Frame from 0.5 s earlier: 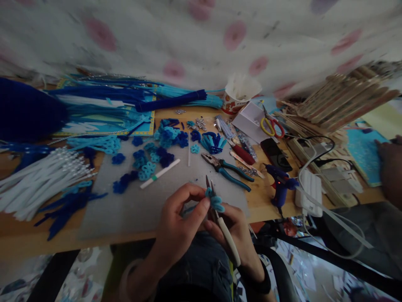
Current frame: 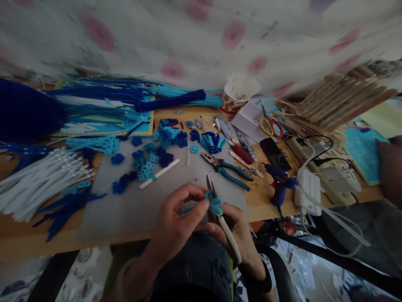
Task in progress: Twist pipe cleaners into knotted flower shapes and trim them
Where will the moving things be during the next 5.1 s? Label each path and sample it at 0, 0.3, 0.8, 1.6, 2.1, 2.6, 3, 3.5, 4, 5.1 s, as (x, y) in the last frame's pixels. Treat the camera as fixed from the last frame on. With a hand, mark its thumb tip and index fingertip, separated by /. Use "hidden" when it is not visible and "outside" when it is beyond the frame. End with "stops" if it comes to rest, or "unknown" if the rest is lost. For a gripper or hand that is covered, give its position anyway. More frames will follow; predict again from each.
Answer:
white-handled scissors: (221, 221) (220, 221) (247, 198) (234, 200) (237, 200) (233, 197) (222, 200) (214, 219) (212, 216) (211, 213)
light blue pipe cleaner flower: (214, 203) (213, 206) (208, 195) (206, 203) (207, 195) (204, 190) (200, 185) (206, 195) (203, 192) (202, 192)
left hand: (206, 199)/(207, 203) (205, 200)/(204, 205) (204, 193)/(202, 194) (204, 188)/(202, 197) (208, 197)/(204, 196) (202, 190)/(200, 192) (201, 184)/(198, 188) (205, 194)/(203, 198) (201, 191)/(199, 193) (197, 190)/(196, 190)
right hand: (201, 228)/(207, 223) (199, 227)/(206, 223) (224, 197)/(226, 189) (208, 201)/(216, 191) (213, 196)/(222, 186) (210, 195)/(218, 186) (204, 198)/(210, 190) (196, 217)/(203, 217) (192, 216)/(194, 209) (198, 209)/(197, 201)

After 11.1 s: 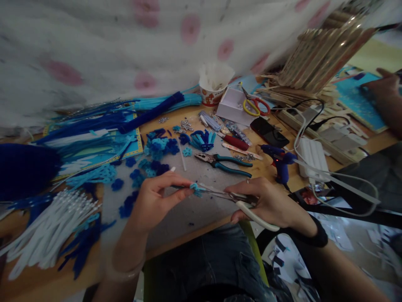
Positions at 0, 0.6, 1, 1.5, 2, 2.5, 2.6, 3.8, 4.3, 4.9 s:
white-handled scissors: (239, 200) (239, 198) (236, 190) (226, 207) (223, 210) (221, 208) (221, 208) (229, 211) (247, 183) (237, 186)
light blue pipe cleaner flower: (197, 189) (197, 189) (193, 182) (205, 188) (210, 187) (210, 186) (210, 186) (213, 193) (210, 186) (205, 196)
left hand: (192, 189)/(194, 187) (192, 188)/(192, 186) (194, 181)/(188, 175) (206, 187)/(200, 184) (212, 185)/(207, 190) (213, 184)/(206, 194) (213, 184)/(206, 193) (213, 193)/(205, 200) (210, 187)/(203, 182) (199, 194)/(200, 195)
right hand: (226, 222)/(228, 205) (229, 216)/(230, 204) (222, 207)/(222, 188) (215, 231)/(209, 202) (209, 233)/(210, 212) (202, 224)/(212, 214) (202, 224)/(211, 214) (216, 234)/(217, 215) (219, 191)/(228, 179) (207, 199)/(219, 184)

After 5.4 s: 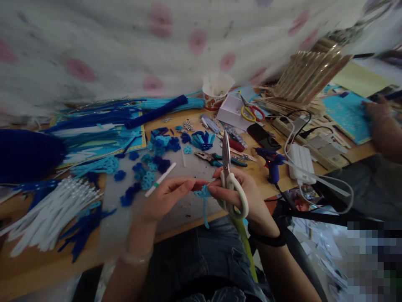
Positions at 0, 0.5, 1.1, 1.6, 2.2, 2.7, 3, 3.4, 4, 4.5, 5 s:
white-handled scissors: (228, 176) (226, 178) (226, 183) (225, 182) (225, 179) (215, 195) (212, 204) (214, 204) (216, 203) stops
light blue pipe cleaner flower: (203, 193) (204, 190) (202, 192) (203, 191) (201, 185) (195, 181) (198, 182) stops
left hand: (196, 181)/(206, 183) (202, 187)/(201, 186) (191, 181)/(194, 184) (199, 196)/(195, 191) (202, 191)/(204, 185) (198, 182)/(196, 181) (199, 181)/(199, 185) (205, 183)/(205, 188) (207, 181)/(205, 189) (208, 182)/(208, 185) (204, 180)/(209, 184)
right hand: (206, 195)/(214, 178) (204, 198)/(212, 181) (202, 205)/(212, 185) (201, 204)/(211, 186) (200, 196)/(211, 182) (210, 210)/(201, 193) (198, 226)/(200, 194) (196, 221)/(202, 196) (200, 217)/(202, 197) (201, 219)/(202, 192) (210, 228)/(200, 190)

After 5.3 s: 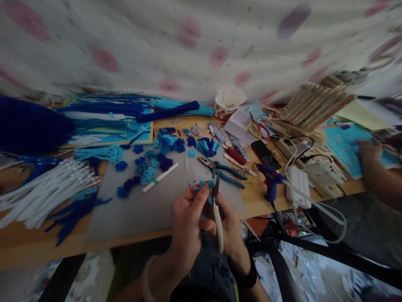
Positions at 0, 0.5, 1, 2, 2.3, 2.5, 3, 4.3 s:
white-handled scissors: (215, 206) (214, 205) (230, 202) (236, 215) (237, 213) (237, 212) (240, 212) (238, 209)
light blue pipe cleaner flower: (205, 185) (205, 185) (193, 182) (197, 186) (197, 184) (198, 184) (200, 187) (199, 188)
left hand: (211, 184)/(211, 193) (211, 183)/(211, 192) (198, 179)/(199, 187) (204, 193)/(198, 192) (206, 191)/(200, 190) (208, 190)/(202, 190) (206, 194)/(207, 191) (204, 196)/(205, 192)
right hand: (204, 229)/(197, 193) (202, 225)/(197, 194) (222, 216)/(212, 193) (225, 243)/(225, 211) (225, 238)/(226, 210) (226, 237)/(227, 212) (231, 242)/(227, 207) (227, 228)/(227, 205)

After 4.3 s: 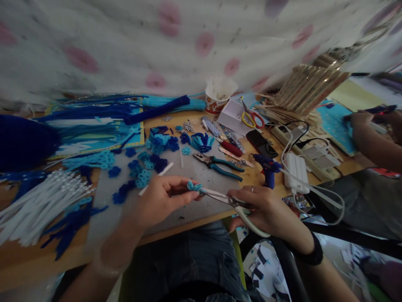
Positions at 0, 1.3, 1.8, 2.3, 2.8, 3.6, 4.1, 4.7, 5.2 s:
white-handled scissors: (236, 204) (235, 200) (235, 200) (235, 200) (235, 201) (242, 204) (243, 212) (239, 212) (239, 210)
light blue pipe cleaner flower: (194, 187) (194, 184) (195, 185) (195, 186) (196, 187) (199, 188) (197, 198) (195, 201) (193, 198)
left hand: (199, 195)/(201, 190) (205, 193)/(203, 191) (206, 194)/(203, 193) (207, 194)/(204, 193) (206, 196)/(200, 194) (208, 196)/(206, 193) (200, 196)/(204, 198) (195, 197)/(205, 203) (196, 196)/(202, 199)
right hand: (226, 224)/(225, 200) (227, 207)/(229, 191) (228, 206)/(230, 188) (231, 202)/(231, 191) (231, 202)/(231, 191) (232, 219)/(232, 195) (235, 236)/(231, 209) (234, 236)/(230, 210) (232, 238)/(226, 204)

